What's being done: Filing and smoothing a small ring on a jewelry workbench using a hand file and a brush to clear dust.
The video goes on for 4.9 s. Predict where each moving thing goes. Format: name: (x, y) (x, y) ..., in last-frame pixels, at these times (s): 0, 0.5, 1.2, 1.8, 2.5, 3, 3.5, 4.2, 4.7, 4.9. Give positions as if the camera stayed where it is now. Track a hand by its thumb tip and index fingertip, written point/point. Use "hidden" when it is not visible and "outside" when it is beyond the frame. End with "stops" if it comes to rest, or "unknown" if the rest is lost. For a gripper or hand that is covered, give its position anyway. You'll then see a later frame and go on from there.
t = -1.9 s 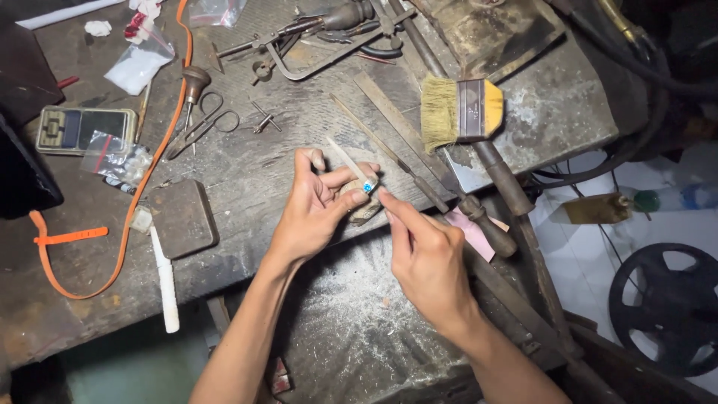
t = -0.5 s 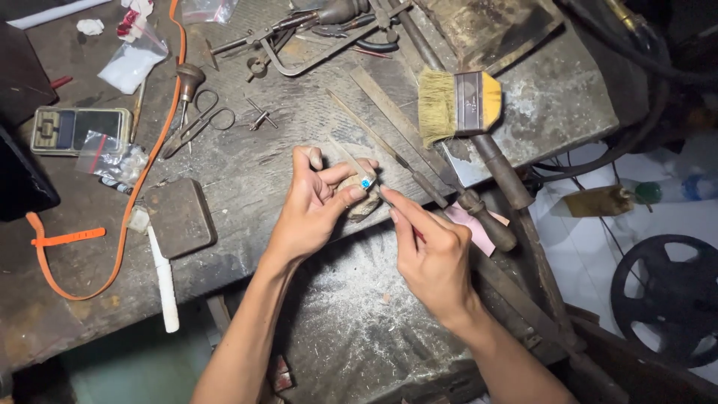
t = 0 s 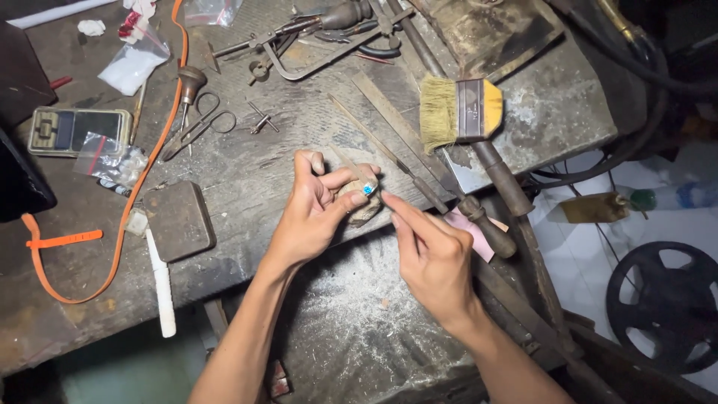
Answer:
small hand file with red handle: (359, 174) (365, 185) (379, 203) (353, 170) (385, 212) (362, 182) (357, 175) (398, 218) (392, 207) (355, 173)
right hand: (398, 221)/(391, 196) (402, 228)/(388, 207) (409, 243)/(399, 218) (394, 227)/(380, 203) (416, 259)/(404, 232) (404, 233)/(392, 205) (407, 222)/(390, 205) (429, 253)/(420, 229) (425, 241)/(415, 221) (399, 218)/(391, 195)

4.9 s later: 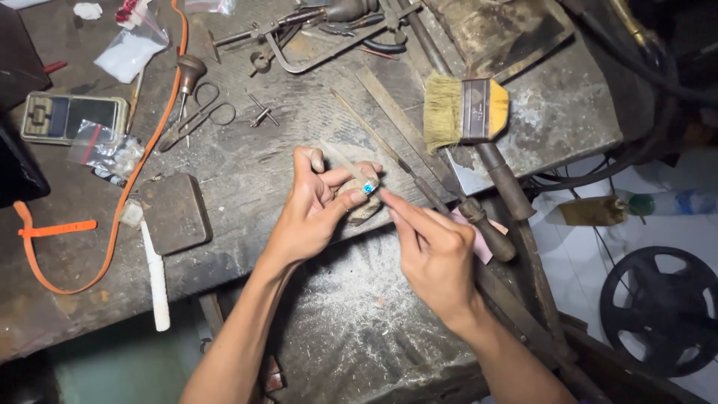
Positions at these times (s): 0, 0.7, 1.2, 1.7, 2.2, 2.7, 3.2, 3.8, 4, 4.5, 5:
small hand file with red handle: (355, 172) (413, 230) (397, 220) (392, 213) (389, 222) (393, 222) (397, 224) (387, 208) (369, 183) (384, 208) (396, 222)
left hand: (360, 191)/(322, 180) (365, 192)/(376, 177) (369, 199)/(358, 178) (366, 194)/(375, 174) (367, 197)/(357, 132) (370, 199)/(357, 130) (370, 196)/(361, 136) stops
right hand: (398, 219)/(390, 196) (448, 275)/(439, 249) (431, 266)/(425, 241) (423, 253)/(416, 229) (421, 265)/(405, 237) (418, 259)/(409, 233) (424, 267)/(417, 240) (417, 250)/(409, 226) (400, 234)/(394, 206) (415, 252)/(403, 221) (429, 265)/(415, 237)

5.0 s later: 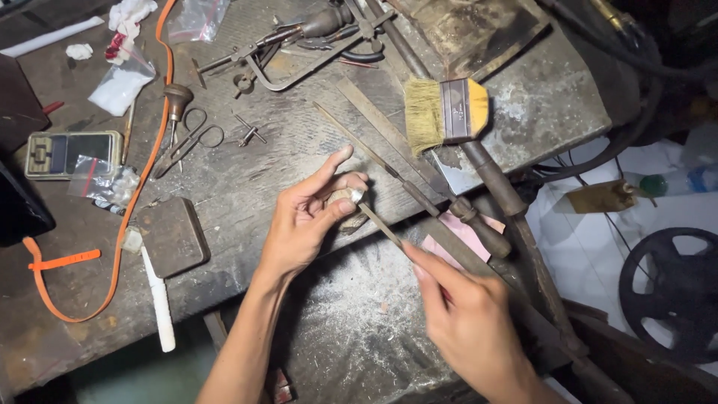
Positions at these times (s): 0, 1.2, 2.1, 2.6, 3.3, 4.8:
small hand file with red handle: (383, 227) (345, 186) (344, 183) (347, 187) (375, 224) (388, 231)
left hand: (355, 204)/(346, 149) (354, 205)/(352, 155) (353, 204)/(345, 149) (354, 204)/(344, 146) (355, 203)/(321, 131) (354, 204)/(325, 132)
right hand: (418, 267)/(402, 240) (388, 227)/(377, 204) (386, 233)/(373, 214) (387, 231)/(375, 208) (405, 261)/(395, 237) (423, 272)/(414, 253)

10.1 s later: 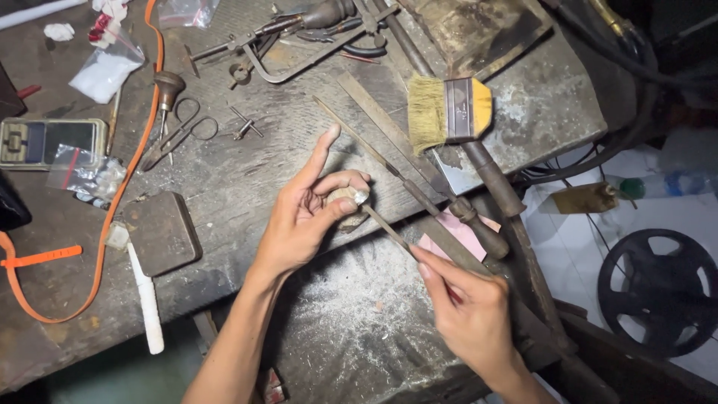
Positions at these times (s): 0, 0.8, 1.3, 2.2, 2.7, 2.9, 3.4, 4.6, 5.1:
small hand file with red handle: (390, 231) (355, 191) (371, 208) (367, 197) (370, 207) (390, 231) (392, 229) (372, 206) (375, 216)
left hand: (357, 202)/(331, 127) (356, 197)/(323, 123) (358, 199)/(367, 176) (356, 198)/(366, 188) stops
right hand: (420, 268)/(413, 243) (396, 239)/(385, 216) (398, 239)/(385, 219) (390, 234)/(381, 210) (398, 238)/(381, 223) (425, 273)/(407, 255) (425, 271)/(413, 250) (401, 237)/(387, 220) (404, 252)/(391, 230)

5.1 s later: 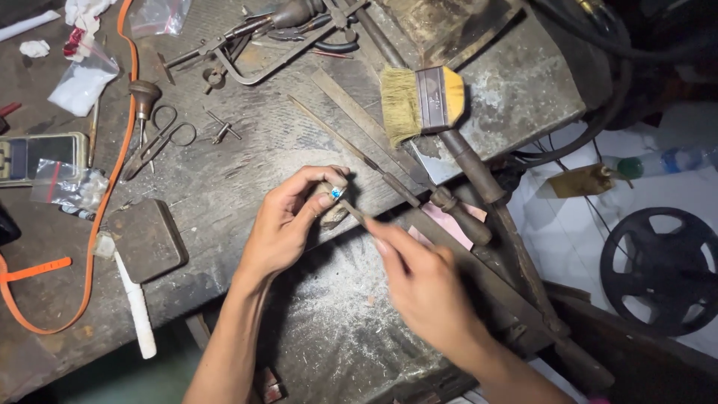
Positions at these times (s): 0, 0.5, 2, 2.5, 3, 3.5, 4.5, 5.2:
small hand file with red handle: (351, 210) (361, 223) (363, 214) (359, 210) (354, 205) (349, 196) (326, 175) (374, 209)
right hand: (381, 244)/(368, 223) (392, 260)/(377, 233) (398, 251)/(385, 228) (391, 246)/(378, 230) (382, 233)/(371, 213) (371, 227)/(363, 203) (368, 222)/(354, 209) (411, 242)/(401, 232)

